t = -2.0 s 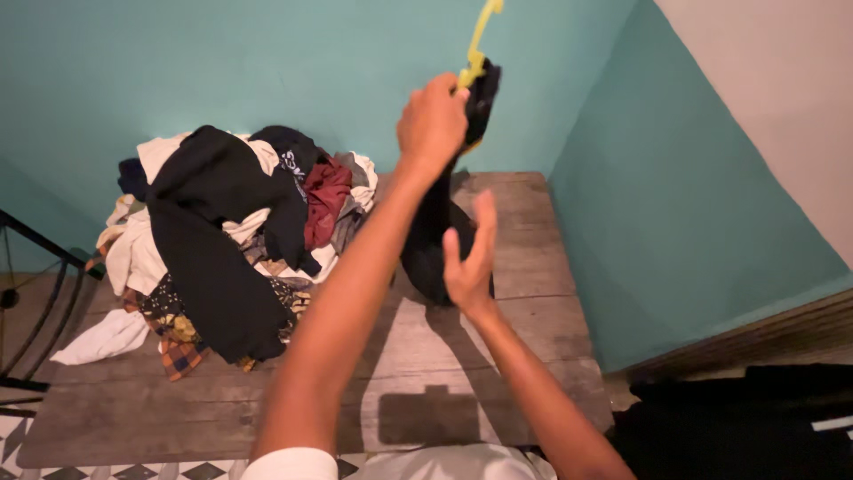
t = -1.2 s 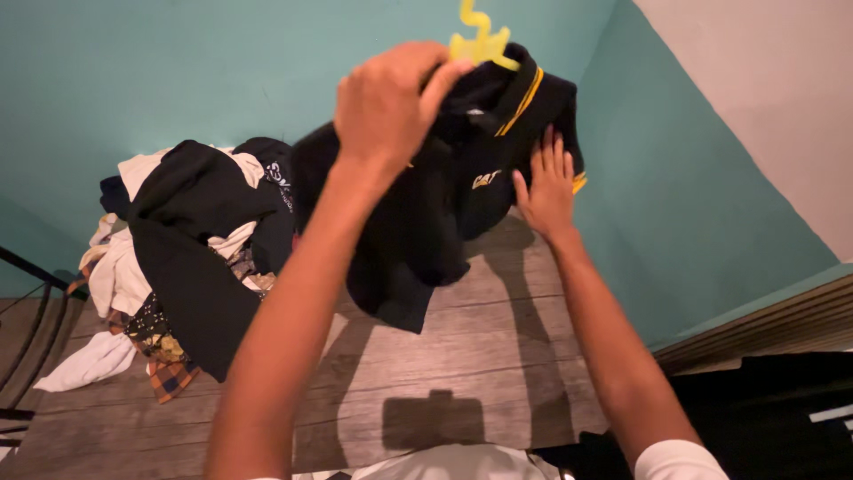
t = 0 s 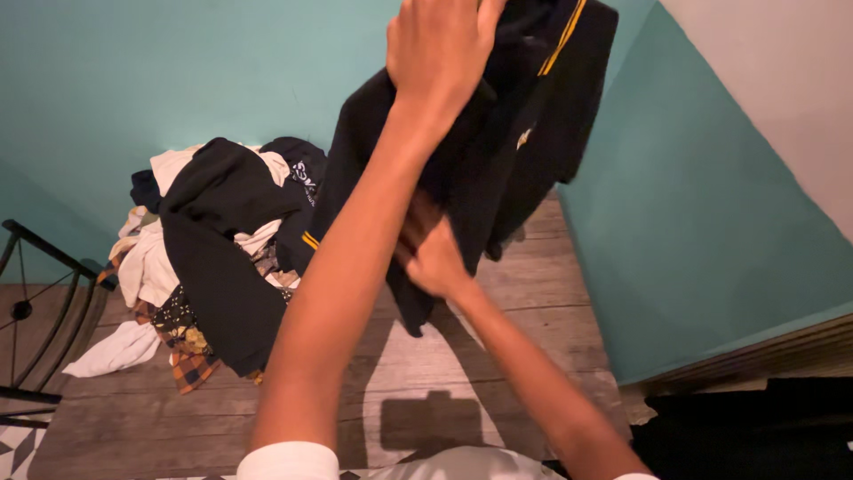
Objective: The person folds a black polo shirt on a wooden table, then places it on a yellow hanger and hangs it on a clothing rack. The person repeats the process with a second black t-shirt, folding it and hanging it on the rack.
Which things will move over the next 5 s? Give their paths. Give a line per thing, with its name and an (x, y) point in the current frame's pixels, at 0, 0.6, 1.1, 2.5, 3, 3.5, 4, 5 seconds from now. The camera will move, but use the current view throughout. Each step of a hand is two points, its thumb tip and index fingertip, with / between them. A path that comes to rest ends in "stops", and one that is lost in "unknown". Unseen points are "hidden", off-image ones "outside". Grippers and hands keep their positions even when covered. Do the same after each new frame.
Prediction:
black polo shirt with yellow trim: (473, 153) (464, 164) (461, 183) (472, 169) (507, 194) (513, 213) (509, 183) (490, 203)
yellow plastic hanger: (510, 6) (510, 2) outside outside (533, 21) (584, 35) outside (555, 48)
left hand: outside/(471, 4) outside/(460, 3) outside/(456, 6) (549, 276)/(530, 241) (484, 229)/(476, 207) (384, 163)/(353, 128) (469, 275)/(460, 261) (486, 248)/(465, 217)
right hand: (394, 246)/(395, 210) (498, 177)/(555, 146) (478, 333)/(495, 330) outside/(518, 32) (520, 28)/(522, 55) (580, 40)/(570, 65) outside/(600, 22) (553, 46)/(531, 77)

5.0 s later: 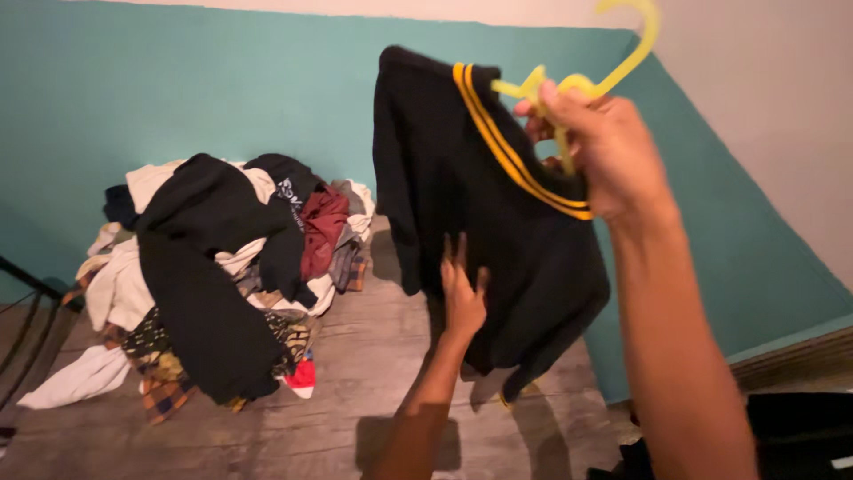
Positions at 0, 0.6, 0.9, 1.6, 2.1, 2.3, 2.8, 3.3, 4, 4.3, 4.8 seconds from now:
black polo shirt with yellow trim: (490, 233) (511, 251) (545, 267) (563, 311) (645, 443) outside outside outside outside outside outside
yellow plastic hanger: (549, 88) (598, 114) (646, 126) (647, 204) (736, 339) (800, 440) outside outside outside outside outside
left hand: (484, 272)/(462, 242) (454, 252)/(424, 226) (442, 271)/(438, 266) (539, 201)/(540, 182) (564, 296)/(569, 281) (594, 354)/(605, 336) outside outside outside outside outside
right hand: (548, 87)/(527, 114) (606, 106)/(571, 134) (635, 138)/(620, 145) (657, 210)/(640, 221) (748, 345)/(722, 344) (811, 446)/(772, 436) outside outside outside outside outside

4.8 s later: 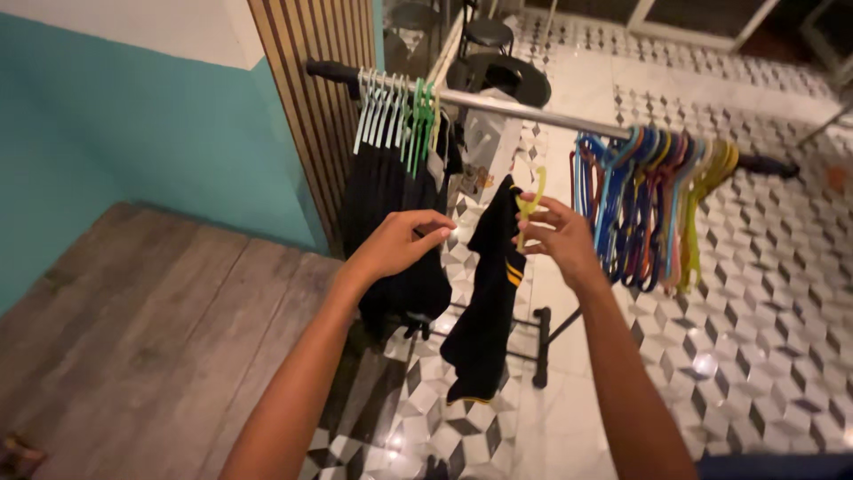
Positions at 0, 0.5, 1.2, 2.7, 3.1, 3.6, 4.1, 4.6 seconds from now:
black polo shirt with yellow trim: (486, 293) (481, 250) (491, 248) (476, 278) (473, 285) (479, 275) (489, 265) (482, 253)
yellow plastic hanger: (528, 207) (522, 160) (508, 136) (487, 142) (479, 144) stops
left hand: (447, 232)/(452, 225) (451, 152)/(454, 140) (448, 173)/(452, 162) (453, 166)/(441, 126) (449, 165)/(442, 129) (454, 203)/(433, 159) (454, 196)/(449, 161) (457, 216)/(446, 181)
right hand: (522, 228)/(523, 196) (517, 171)/(520, 151) (499, 139)/(505, 136) (472, 140)/(471, 137) (464, 144)/(462, 141) (465, 217)/(463, 201) (480, 195)/(478, 189) (455, 167)/(459, 161)

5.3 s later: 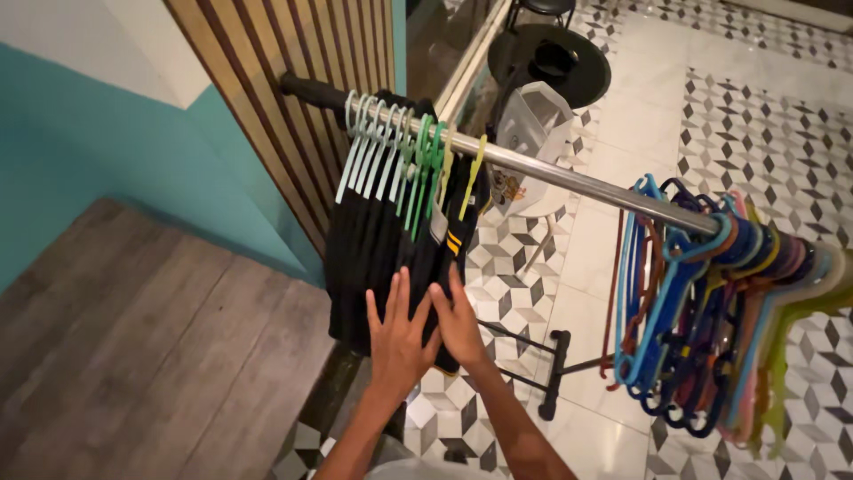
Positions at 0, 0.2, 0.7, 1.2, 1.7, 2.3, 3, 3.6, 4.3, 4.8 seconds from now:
left hand: (440, 328)/(430, 285) (454, 363)/(437, 322) outside/(423, 457) outside outside outside outside outside outside outside
right hand: (435, 287)/(453, 263) (444, 329)/(448, 299) (453, 429)/(437, 415) outside outside outside outside outside outside outside

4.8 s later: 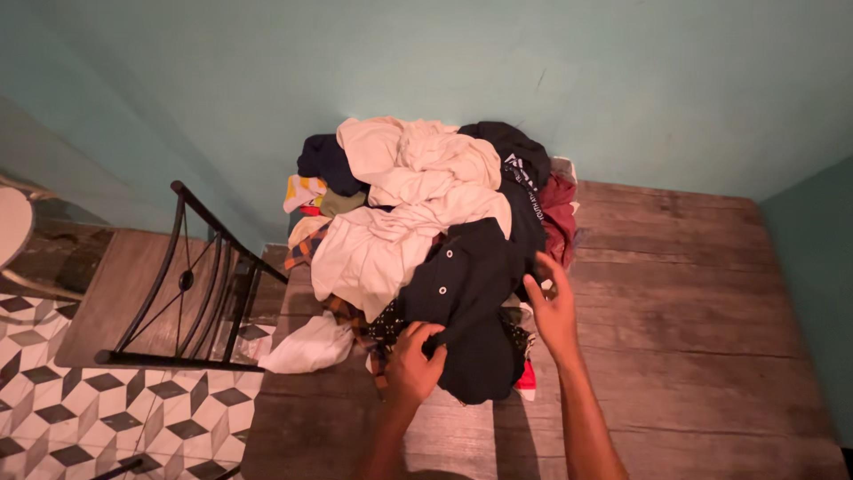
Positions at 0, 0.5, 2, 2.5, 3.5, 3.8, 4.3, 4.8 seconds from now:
black shirt with white script lettering: (464, 309) (462, 317) (463, 309) (465, 307) (455, 316) (464, 310) (456, 325) (463, 363)
left hand: (442, 346)/(439, 327) (442, 273)/(437, 270) (439, 284)/(428, 277) (434, 296)/(429, 291) (437, 325)/(437, 328) (449, 338)/(434, 314) (475, 374)/(465, 348) (464, 435)/(429, 432)
right hand: (526, 278)/(537, 256) (467, 275)/(468, 268) (457, 291)/(452, 289) (446, 301)/(447, 302) (461, 292)/(472, 287) (455, 353)/(444, 329) (505, 363)/(522, 318) (586, 360)/(578, 348)

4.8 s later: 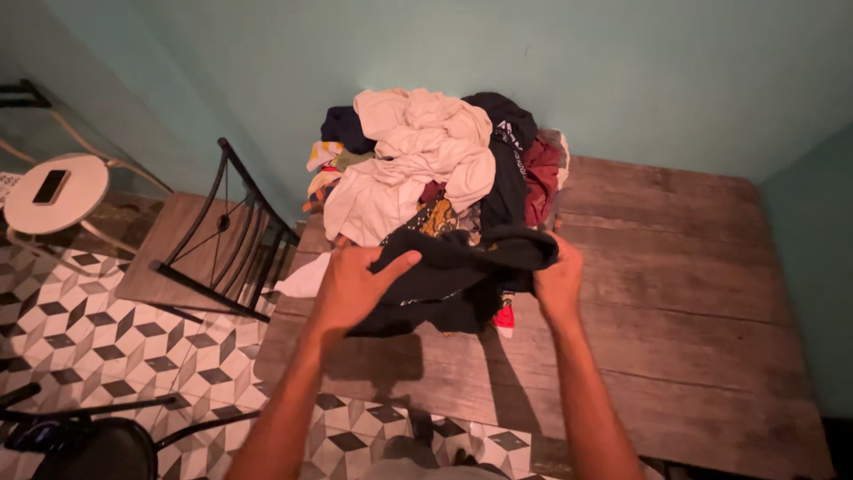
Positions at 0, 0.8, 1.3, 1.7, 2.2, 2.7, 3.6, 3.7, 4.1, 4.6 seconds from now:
black shirt with white script lettering: (446, 280) (656, 217) (541, 401) (707, 286) (546, 440) (631, 452) outside outside outside outside
left hand: (412, 269)/(393, 278) (520, 260)/(526, 240) (461, 326)/(468, 316) (526, 296)/(576, 286) (450, 402)/(456, 394) (541, 341)/(556, 328) (721, 351)/(718, 328) (748, 361)/(745, 338) (761, 453)/(741, 437) (667, 399)/(665, 377)
right hand: (527, 250)/(522, 242) (737, 284)/(799, 273) (696, 382)/(683, 368) (806, 368)/outside outside outside outside outside outside outside

